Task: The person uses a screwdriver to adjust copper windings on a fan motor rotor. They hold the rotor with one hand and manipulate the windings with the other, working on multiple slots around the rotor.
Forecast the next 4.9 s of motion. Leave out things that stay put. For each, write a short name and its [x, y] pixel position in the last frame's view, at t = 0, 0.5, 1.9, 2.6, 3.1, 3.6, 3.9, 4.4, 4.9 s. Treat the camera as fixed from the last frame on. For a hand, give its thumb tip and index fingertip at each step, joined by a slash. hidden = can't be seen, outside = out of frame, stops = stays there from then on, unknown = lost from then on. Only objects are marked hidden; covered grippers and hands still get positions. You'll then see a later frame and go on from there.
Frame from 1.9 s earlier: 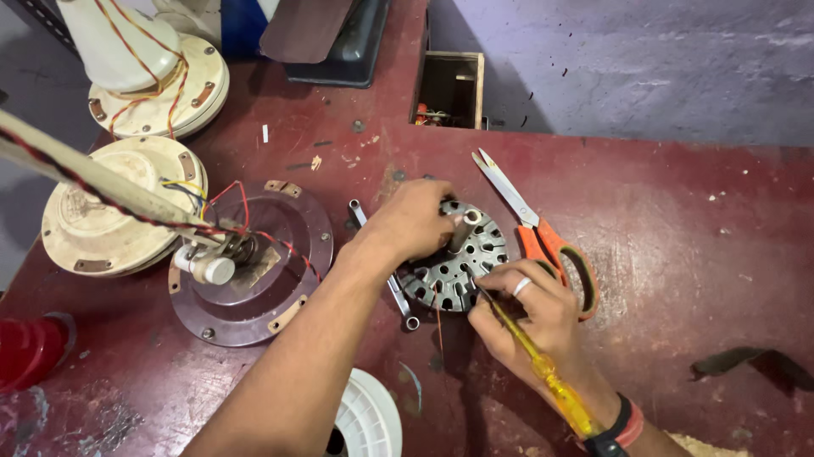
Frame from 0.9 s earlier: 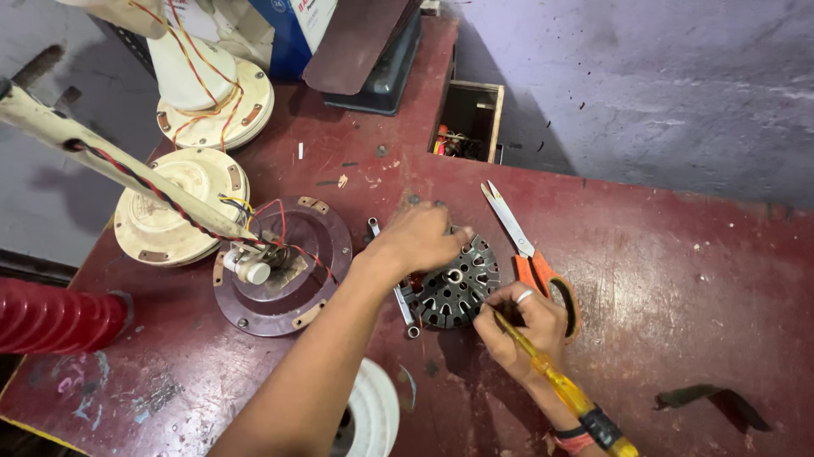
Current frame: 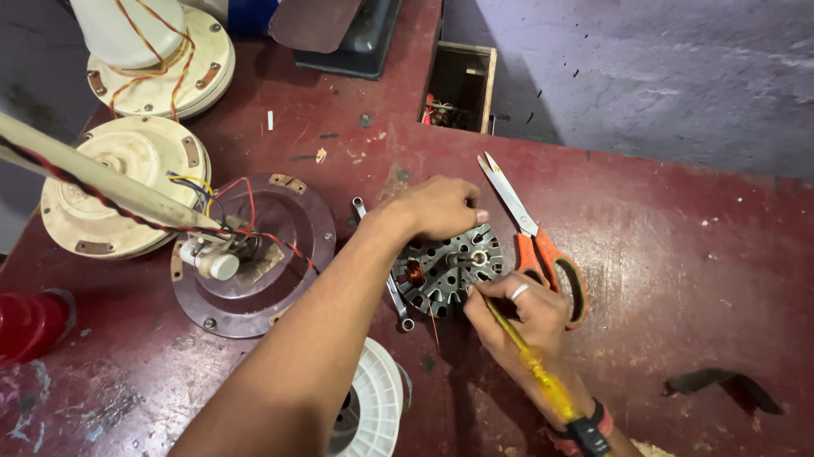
yellow-handled screwdriver: [537, 364] [536, 373] [539, 379] [534, 386] [543, 377] [555, 372] [543, 379] [543, 372] [521, 362]
right hand: [478, 287]/[486, 285] [471, 290]/[480, 289] [468, 292]/[475, 291] [463, 297]/[472, 296] [472, 290]/[474, 287] [479, 283]/[479, 288] [467, 295]/[469, 297] [472, 285]/[482, 286] [464, 281]/[476, 281]

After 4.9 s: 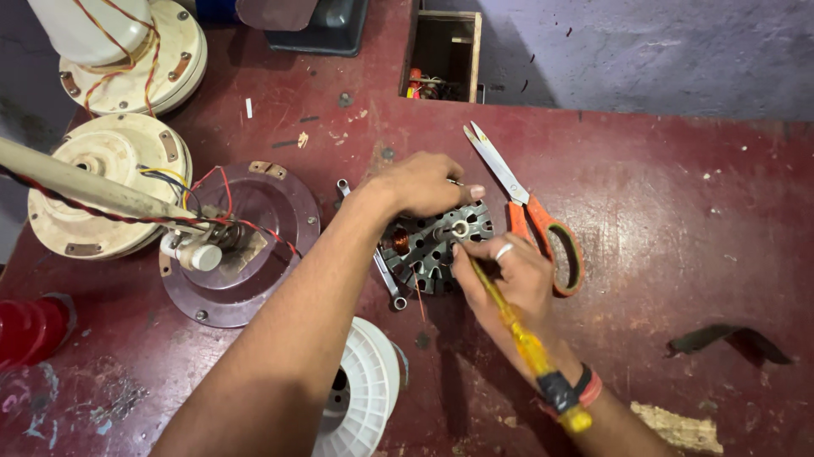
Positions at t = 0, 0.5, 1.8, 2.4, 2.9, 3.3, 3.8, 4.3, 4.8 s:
yellow-handled screwdriver: [519, 334] [523, 351] [518, 345] [514, 334] [517, 355] [516, 352] [505, 352] [527, 332] [537, 340]
left hand: [482, 193]/[458, 178] [480, 197]/[457, 187] [481, 198]/[458, 187] [482, 197]/[458, 190] [484, 201]/[465, 188] [483, 207]/[464, 197] [478, 191]/[456, 188] [470, 188]/[453, 191] [461, 181]/[443, 189]
right hand: [458, 257]/[470, 256] [457, 263]/[468, 265] [456, 260]/[468, 258] [454, 257]/[465, 257] [456, 266]/[465, 263] [451, 267]/[463, 268] [450, 263]/[462, 264] [446, 271]/[458, 274] [462, 261]/[469, 260]

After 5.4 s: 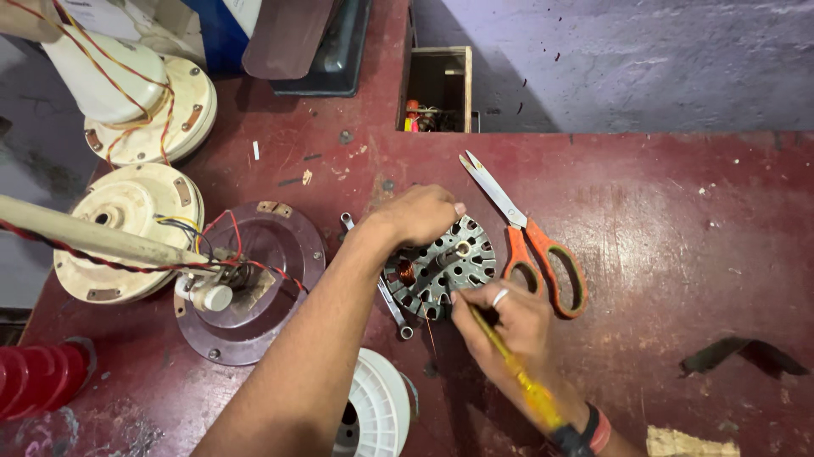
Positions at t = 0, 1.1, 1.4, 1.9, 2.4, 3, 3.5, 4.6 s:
yellow-handled screwdriver: [523, 380] [544, 371] [554, 365] [535, 373] [529, 378] [554, 358] [534, 372] [509, 367]
right hand: [459, 293]/[466, 295] [470, 286]/[472, 288] [477, 285]/[480, 288] [463, 294]/[469, 292] [456, 297]/[466, 299] [473, 285]/[474, 288] [462, 291]/[471, 293] [454, 294]/[463, 297]

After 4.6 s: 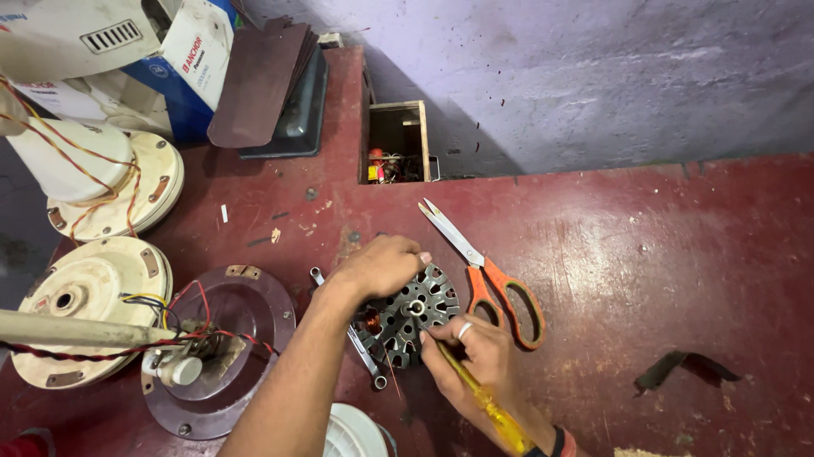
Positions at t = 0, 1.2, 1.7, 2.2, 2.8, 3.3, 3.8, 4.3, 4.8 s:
yellow-handled screwdriver: [485, 401] [511, 390] [509, 389] [503, 394] [503, 388] [498, 402] [490, 405] [487, 411] [501, 406]
left hand: [425, 258]/[420, 258] [432, 249]/[423, 253] [445, 260]/[424, 259] [445, 259]/[428, 261] [432, 253]/[426, 256] [430, 252]/[423, 252] [437, 259]/[430, 254] [439, 261]/[432, 260] [432, 259]/[420, 255]
right hand: [426, 334]/[435, 335] [438, 322]/[443, 324] [439, 322]/[446, 329] [428, 343]/[440, 344] [436, 325]/[442, 324] [430, 328]/[440, 333] [423, 336]/[438, 339] [420, 335]/[430, 337] [424, 345]/[432, 336]

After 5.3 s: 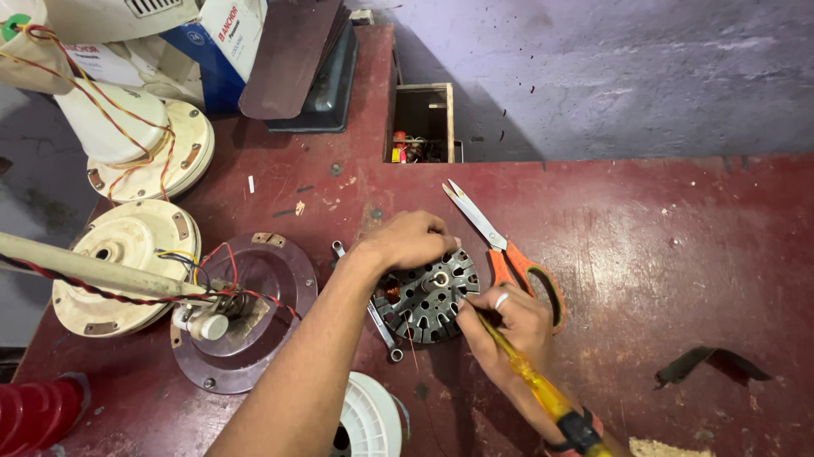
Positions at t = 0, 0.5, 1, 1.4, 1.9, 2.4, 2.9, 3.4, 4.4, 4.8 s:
yellow-handled screwdriver: [523, 368] [515, 383] [516, 367] [521, 368] [527, 353] [523, 370] [518, 384] [516, 381] [508, 386] [503, 391]
right hand: [463, 306]/[472, 308] [453, 304]/[468, 313] [448, 302]/[464, 313] [448, 298]/[460, 299] [447, 298]/[460, 304] [450, 301]/[458, 296] [438, 318]/[443, 313] [452, 307]/[455, 297] [451, 312]/[450, 296] [443, 317]/[446, 304]

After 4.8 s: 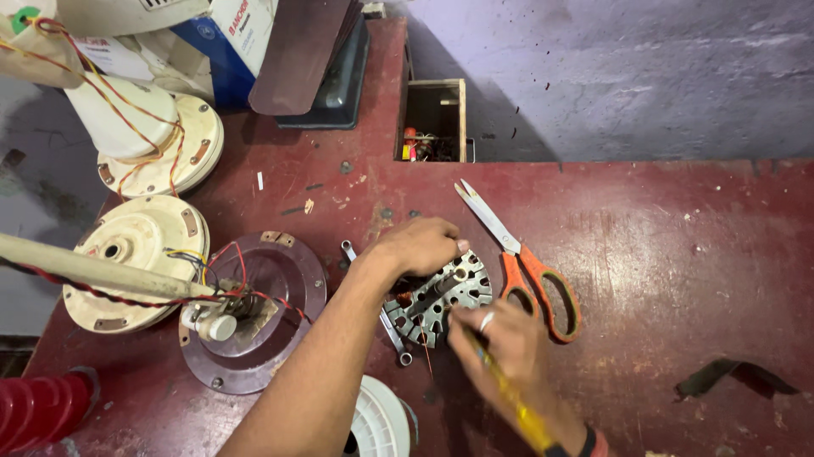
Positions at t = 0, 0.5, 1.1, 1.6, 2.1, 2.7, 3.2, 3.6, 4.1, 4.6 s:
yellow-handled screwdriver: [514, 399] [515, 401] [512, 406] [524, 374] [529, 405] [521, 403] [523, 399] [530, 393] stops
left hand: [464, 246]/[457, 238] [465, 246]/[457, 240] [468, 247]/[459, 240] [468, 246]/[460, 240] [466, 251]/[455, 241] [466, 242]/[449, 245] [463, 242]/[447, 246] [463, 242]/[445, 244] [450, 238]/[434, 235] [436, 230]/[434, 236]
right hand: [452, 320]/[456, 307] [455, 325]/[459, 310] [451, 325]/[455, 312] [461, 306]/[463, 299] [454, 323]/[462, 311] [458, 322]/[466, 312] [460, 316]/[467, 309] [467, 312]/[473, 307] [474, 315]/[480, 312] [468, 315]/[471, 310]

